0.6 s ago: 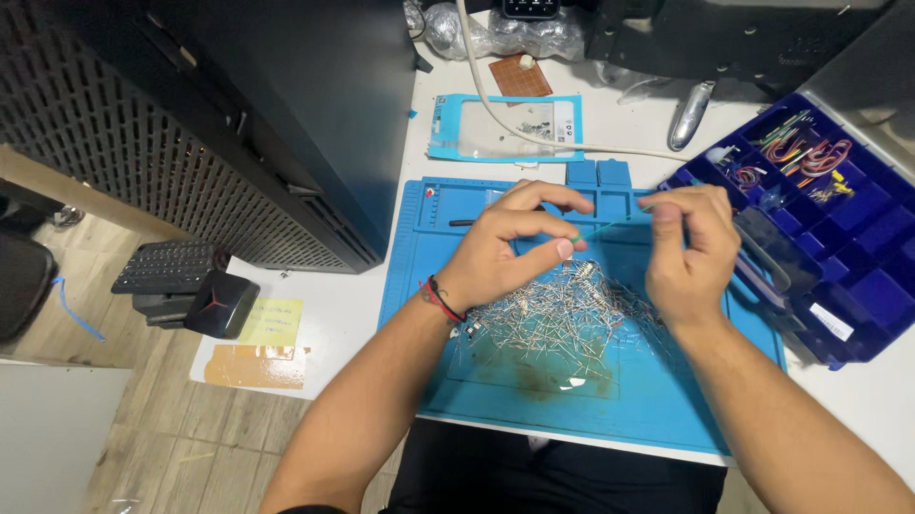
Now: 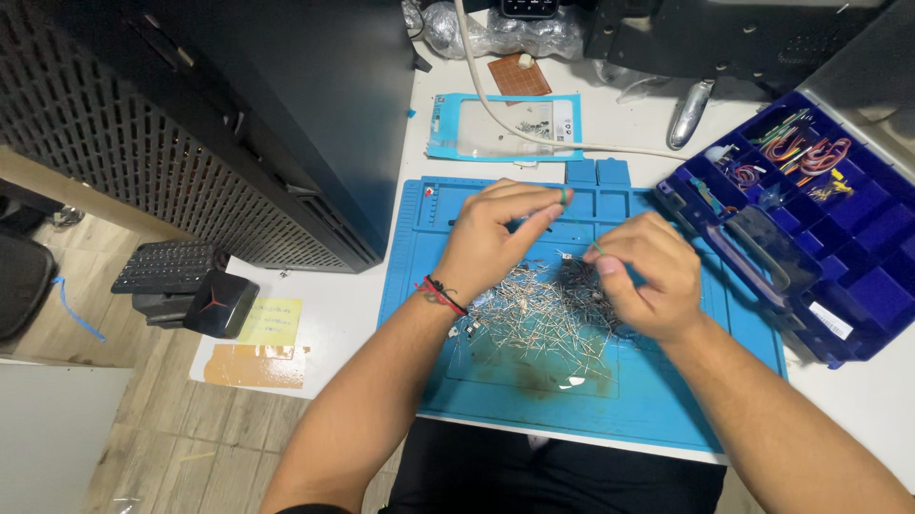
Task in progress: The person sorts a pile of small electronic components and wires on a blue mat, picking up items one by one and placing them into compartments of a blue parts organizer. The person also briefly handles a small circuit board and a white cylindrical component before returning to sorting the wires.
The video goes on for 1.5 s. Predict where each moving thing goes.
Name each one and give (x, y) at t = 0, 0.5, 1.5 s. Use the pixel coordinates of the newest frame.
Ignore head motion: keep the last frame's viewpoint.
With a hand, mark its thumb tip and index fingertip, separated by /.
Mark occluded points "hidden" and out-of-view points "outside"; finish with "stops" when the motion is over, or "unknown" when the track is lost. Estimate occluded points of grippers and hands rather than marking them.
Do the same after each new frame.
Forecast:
thin green wire: (568, 200) (595, 238) (589, 232)
left hand: (559, 207)/(574, 191) (585, 255)/(597, 246) (583, 244)/(595, 235)
right hand: (596, 257)/(583, 262) (612, 213)/(596, 224) (606, 221)/(593, 213)

